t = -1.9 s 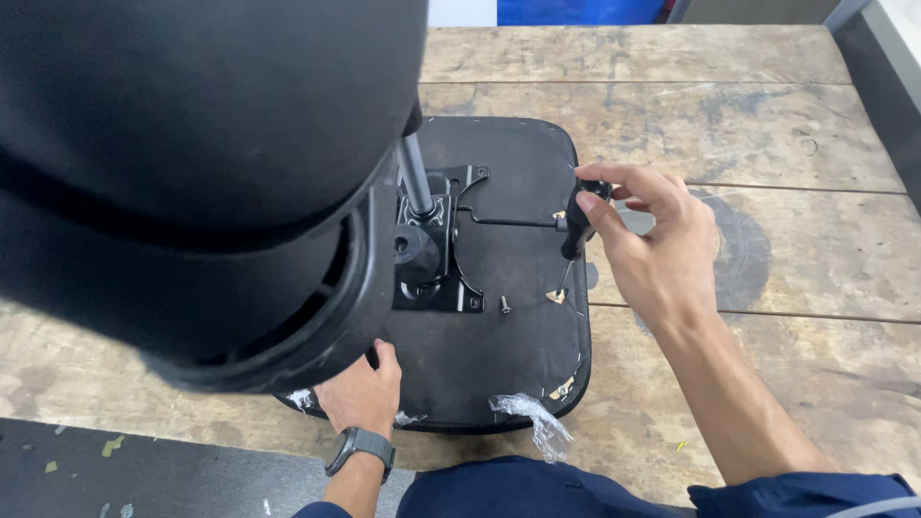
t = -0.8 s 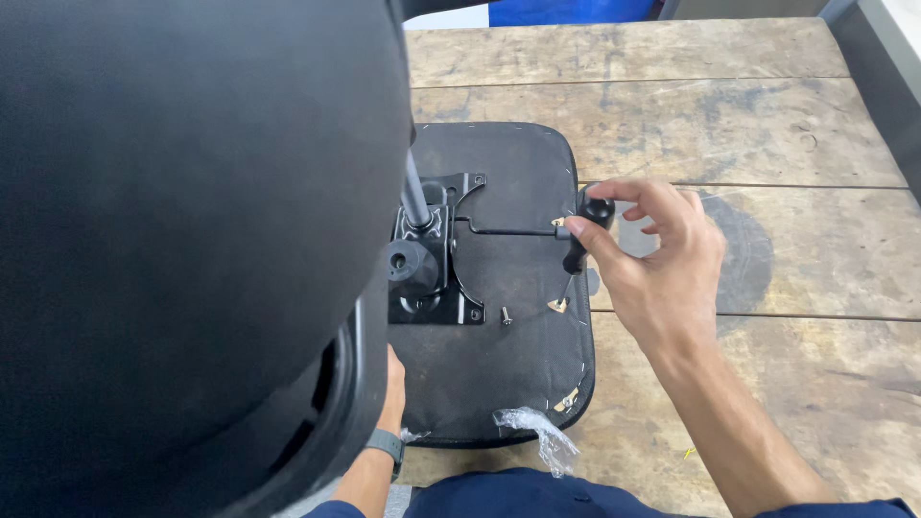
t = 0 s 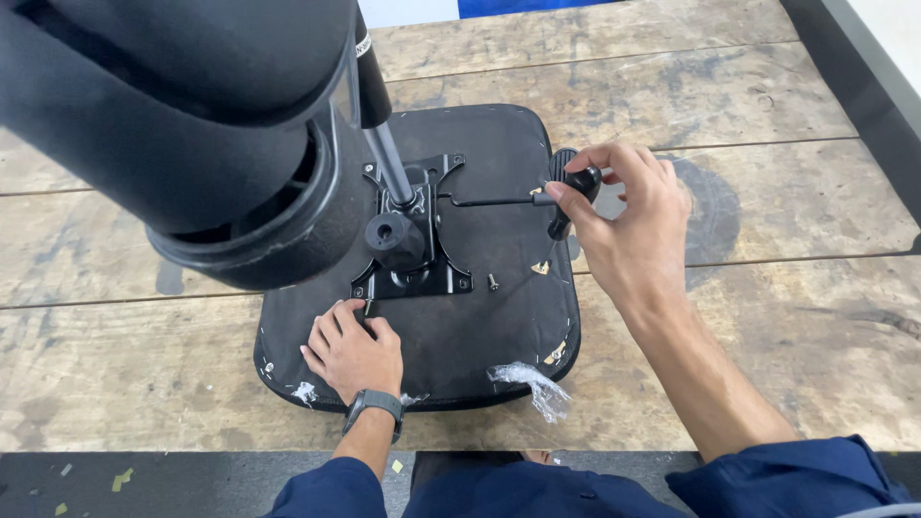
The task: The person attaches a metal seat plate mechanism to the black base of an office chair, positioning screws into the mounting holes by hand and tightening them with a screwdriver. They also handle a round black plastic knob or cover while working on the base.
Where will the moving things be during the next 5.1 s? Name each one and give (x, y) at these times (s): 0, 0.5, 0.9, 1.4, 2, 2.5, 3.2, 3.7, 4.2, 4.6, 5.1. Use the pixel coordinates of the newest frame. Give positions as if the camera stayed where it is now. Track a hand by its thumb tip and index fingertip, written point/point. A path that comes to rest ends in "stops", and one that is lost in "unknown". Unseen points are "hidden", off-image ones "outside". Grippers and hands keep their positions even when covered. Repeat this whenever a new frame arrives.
black-handled screwdriver: (564, 219) (558, 218) (565, 231) (571, 238) (556, 232) (562, 228) (561, 221) (557, 217) stops
right hand: (551, 192)/(574, 170) (567, 197)/(558, 159) (567, 211)/(572, 177) (565, 221)/(586, 185) (561, 216)/(566, 172) (570, 197)/(593, 174) (575, 192)/(578, 158) (566, 191)/(562, 157) (546, 193)/(565, 168) (559, 191)/(571, 172) (556, 191)/(564, 163)

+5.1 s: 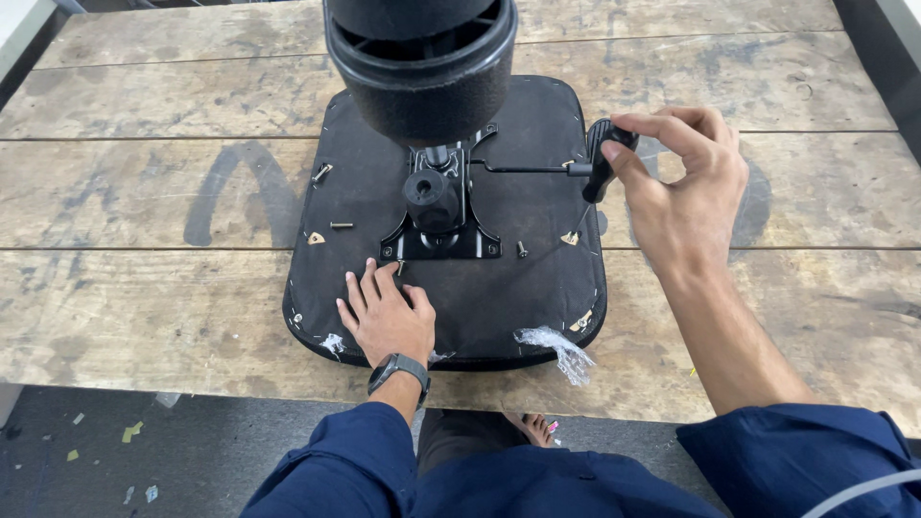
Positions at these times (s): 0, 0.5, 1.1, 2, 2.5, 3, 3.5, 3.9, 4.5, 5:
black-handled screwdriver: (597, 184) (601, 182) (602, 182) (625, 138) (612, 155) (599, 173) (603, 171) (589, 170) (589, 176) (589, 180)
right hand: (605, 154)/(617, 125) (604, 154)/(628, 127) (601, 158)/(621, 130) (611, 156)/(617, 114) (613, 151)/(615, 117) (602, 152)/(611, 110) (606, 145)/(617, 109) (598, 151)/(596, 113) (584, 158)/(596, 120) (602, 159)/(594, 126)

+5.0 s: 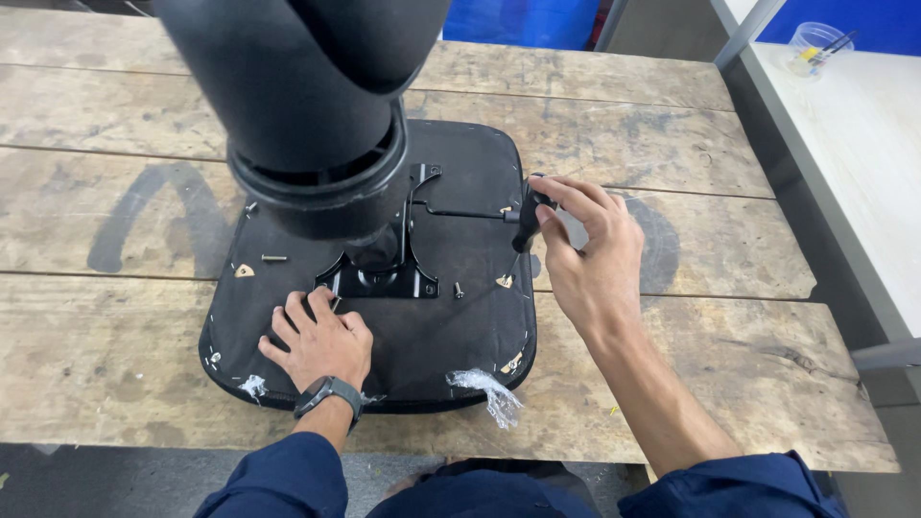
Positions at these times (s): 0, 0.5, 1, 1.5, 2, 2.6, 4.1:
black-handled screwdriver: (525, 232) (523, 245) (525, 238) (565, 250) (440, 252) (427, 223) (492, 186)
black wheeled chair base: (309, 101) (309, 101) (309, 101) (309, 101) (309, 101) (348, 103) (482, 66)
right hand: (537, 213)/(531, 183) (518, 235)/(528, 202) (505, 239)/(528, 212) (584, 232)/(589, 225) (486, 273)/(460, 250) (478, 254)/(451, 211) (574, 242)/(555, 210)

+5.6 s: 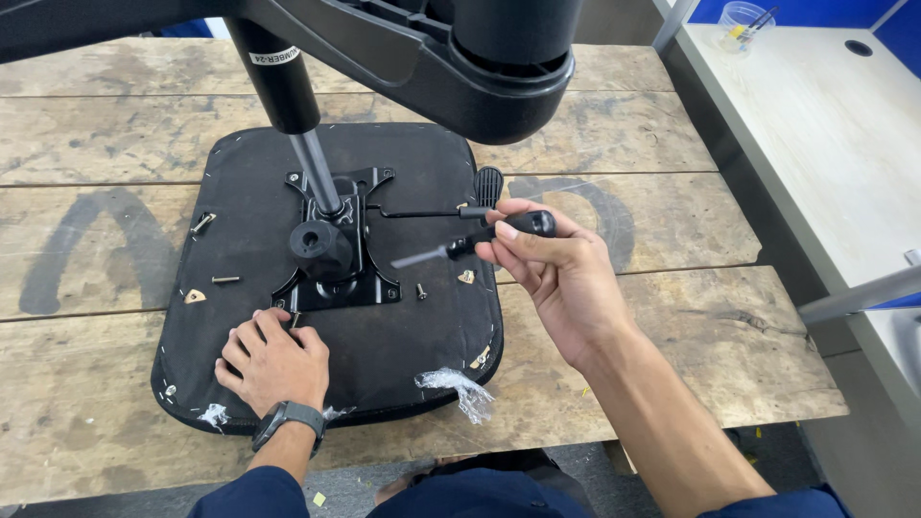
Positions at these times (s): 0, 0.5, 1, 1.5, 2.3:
black-handled screwdriver: (472, 243) (514, 234) (519, 231) (482, 184) (546, 153)
black wheeled chair base: (381, 43) (381, 43) (381, 43) (381, 43) (394, 28)
right hand: (509, 229)/(501, 206) (511, 206)/(530, 195) (519, 211)/(538, 198) (571, 193)/(539, 205) (605, 181)/(555, 178)

